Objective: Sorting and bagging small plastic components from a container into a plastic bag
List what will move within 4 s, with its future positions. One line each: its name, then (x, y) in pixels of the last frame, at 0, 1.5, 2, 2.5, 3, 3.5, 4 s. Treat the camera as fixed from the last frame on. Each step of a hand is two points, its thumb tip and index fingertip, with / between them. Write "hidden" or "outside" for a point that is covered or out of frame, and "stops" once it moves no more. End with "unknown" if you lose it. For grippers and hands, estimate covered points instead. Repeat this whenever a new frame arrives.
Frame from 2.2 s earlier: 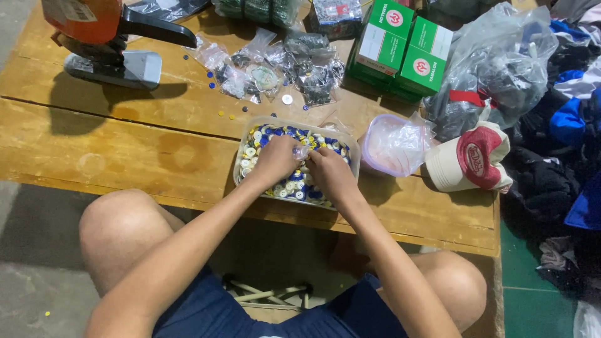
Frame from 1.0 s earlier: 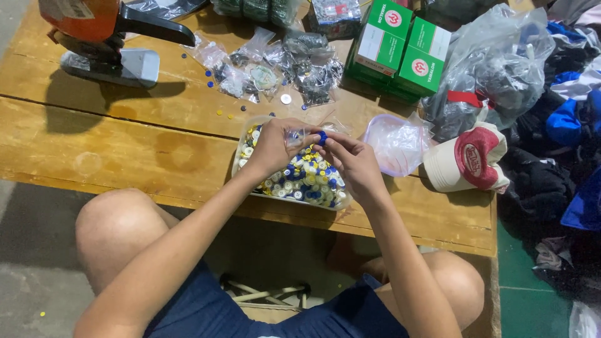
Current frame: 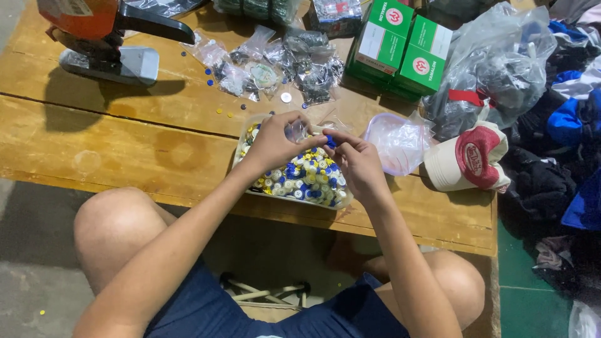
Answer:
small clear plastic bag: (296, 131) (307, 146) (314, 144) (283, 114) (276, 106) (287, 131) (290, 150)
left hand: (325, 143)/(313, 136) (317, 165)/(312, 143) (329, 164)/(322, 140) (274, 82)/(287, 122) (281, 92)/(278, 97) (298, 138)/(292, 128) (286, 167)/(289, 149)
right hand: (335, 150)/(325, 129) (321, 149)/(313, 135) (329, 138)/(335, 129) (320, 152)/(315, 140) (294, 176)/(293, 168) (318, 158)/(316, 155) (318, 163)/(315, 158)

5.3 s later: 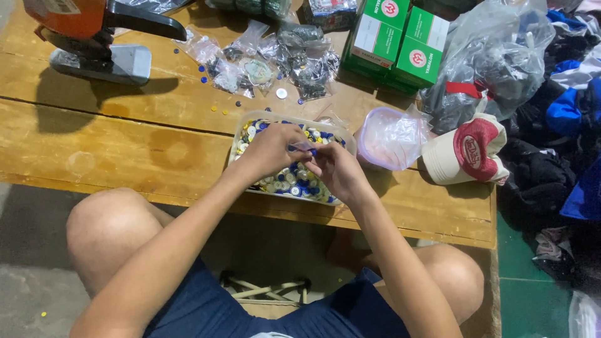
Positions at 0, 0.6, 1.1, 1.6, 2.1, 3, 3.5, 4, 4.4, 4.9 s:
small clear plastic bag: (299, 147) (293, 129) (301, 147) (310, 149) (310, 147) (305, 141) (307, 138) (277, 108) (265, 102) (270, 100)
blue plastic buttons: (314, 151) (317, 147) (330, 140) (319, 146) hidden hidden hidden hidden hidden hidden
left hand: (309, 157)/(312, 151) (312, 133)/(309, 125) (312, 159)/(306, 145) (318, 168)/(305, 144) (305, 162)/(305, 139) (312, 151)/(314, 133) (308, 145)/(322, 104) (301, 103)/(296, 107) (288, 88)/(269, 91) (288, 93)/(267, 99)
right hand: (319, 148)/(309, 147) (323, 153)/(310, 137) (334, 151)/(319, 129) (324, 152)/(309, 135) (321, 147)/(309, 129) (317, 148)/(310, 136) (316, 145)/(313, 132) (312, 161)/(302, 146) (308, 154)/(304, 144) (290, 164)/(287, 144)

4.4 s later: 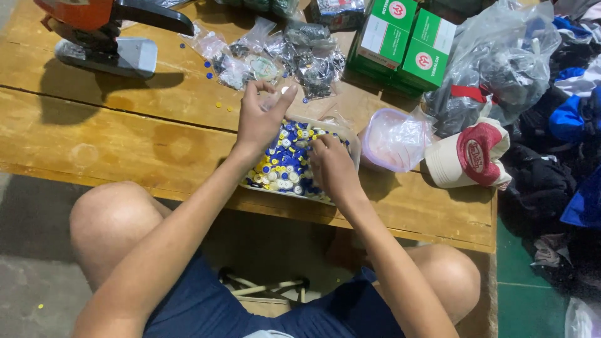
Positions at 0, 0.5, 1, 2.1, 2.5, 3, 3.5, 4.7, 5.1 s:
small clear plastic bag: (272, 100) (276, 99) (278, 108) (297, 135) (294, 135) (294, 133) (293, 133) (302, 142) (304, 144)
left hand: (296, 87)/(276, 90) (296, 92)/(274, 98) (299, 115)/(282, 104) (315, 148)/(310, 138) (315, 151)/(310, 137) (310, 143)/(309, 137) (311, 143)/(307, 133) (310, 159)/(311, 134) (313, 158)/(310, 140)
right hand: (313, 154)/(309, 143) (294, 163)/(291, 143) (289, 163)/(282, 151) (319, 149)/(313, 131) (314, 150)/(315, 133) (317, 146)/(318, 129) (320, 143)/(321, 128) (328, 137)/(322, 126) (329, 150)/(318, 126)

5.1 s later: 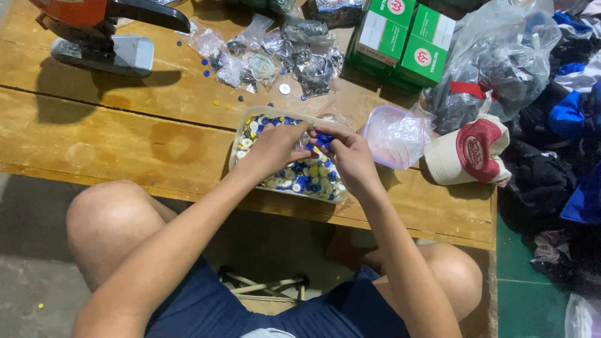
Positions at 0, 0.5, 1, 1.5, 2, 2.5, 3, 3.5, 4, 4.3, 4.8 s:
small clear plastic bag: (302, 141) (309, 140) (308, 140) (307, 138) (301, 119) (306, 113) (279, 96) (282, 97) (297, 114) (304, 124) (305, 131)
blue plastic button: hidden hidden hidden hidden hidden hidden hidden hidden (318, 134) (341, 120) (323, 129)
left hand: (311, 155)/(309, 136) (307, 160)/(314, 126) (309, 158)/(313, 125) (318, 153)/(318, 124) (322, 126)/(312, 106) (330, 125)/(325, 102) (298, 85)/(299, 83) (304, 95)/(297, 90) (298, 96)/(310, 99) (328, 131)/(329, 107) (327, 152)/(329, 118)
right hand: (327, 146)/(316, 122) (325, 147)/(326, 121) (319, 146)/(316, 120) (319, 144)/(320, 119) (329, 131)/(329, 119) (301, 144)/(299, 131) (299, 156)/(295, 138) (293, 152)/(290, 141) (312, 141)/(316, 129) (338, 129)/(342, 119) (328, 132)/(326, 122)

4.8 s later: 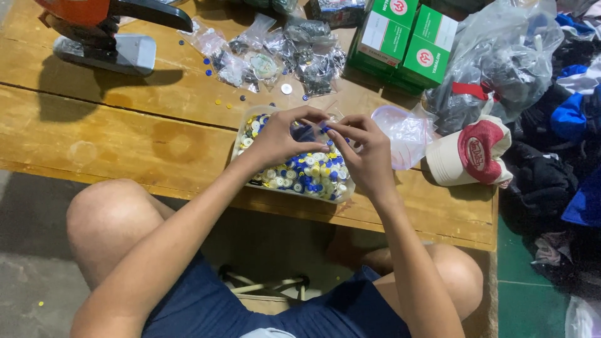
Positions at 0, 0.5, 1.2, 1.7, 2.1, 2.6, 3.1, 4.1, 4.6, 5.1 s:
small clear plastic bag: (307, 131) (318, 127) (315, 126) (282, 102) (282, 100) (285, 107) (296, 136) (295, 124) (298, 131) (296, 125)
blue plastic buttons: hidden hidden hidden hidden hidden hidden (311, 148) (311, 135) (314, 139) (314, 133)
left hand: (329, 152)/(331, 118) (335, 129)/(335, 124) (330, 129)/(330, 121) (269, 68)/(294, 81) (272, 72)/(295, 84) (312, 105)/(300, 98) (303, 153)/(302, 135) (306, 135)/(305, 120) (309, 142)/(312, 125) (305, 134)/(308, 120)
right hand: (330, 133)/(328, 122) (327, 137)/(324, 129) (325, 132)/(325, 125) (296, 148)/(288, 137) (287, 144)/(284, 123) (290, 155)/(284, 149) (319, 150)/(302, 138) (314, 134)/(308, 121) (315, 138)/(311, 125) (315, 135)/(315, 127)

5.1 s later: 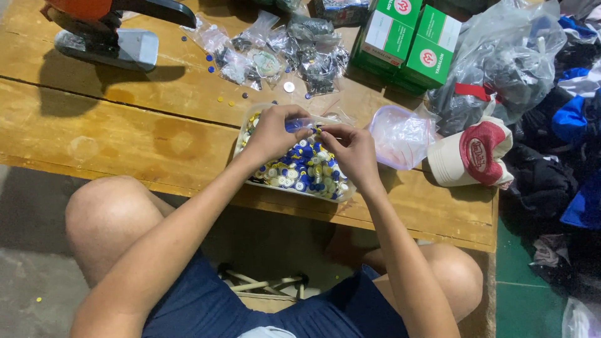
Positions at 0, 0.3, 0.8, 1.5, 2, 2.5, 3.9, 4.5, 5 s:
small clear plastic bag: (300, 124) (298, 124) (299, 126) (299, 118) (304, 137) (310, 140) (267, 91) (285, 95) (298, 147)
left hand: (308, 132)/(312, 119) (306, 132)/(311, 118) (308, 135)/(311, 121) (317, 124)/(316, 105) (315, 149)/(314, 132) (319, 151)/(318, 129) (280, 71)/(284, 74) (307, 88)/(300, 98) (295, 157)/(304, 144)
right hand: (319, 134)/(318, 126) (317, 139)/(314, 130) (314, 140)/(315, 124) (320, 131)/(319, 120) (332, 143)/(318, 119) (327, 144)/(315, 115) (306, 158)/(297, 150) (297, 149)/(291, 142) (322, 149)/(318, 141)

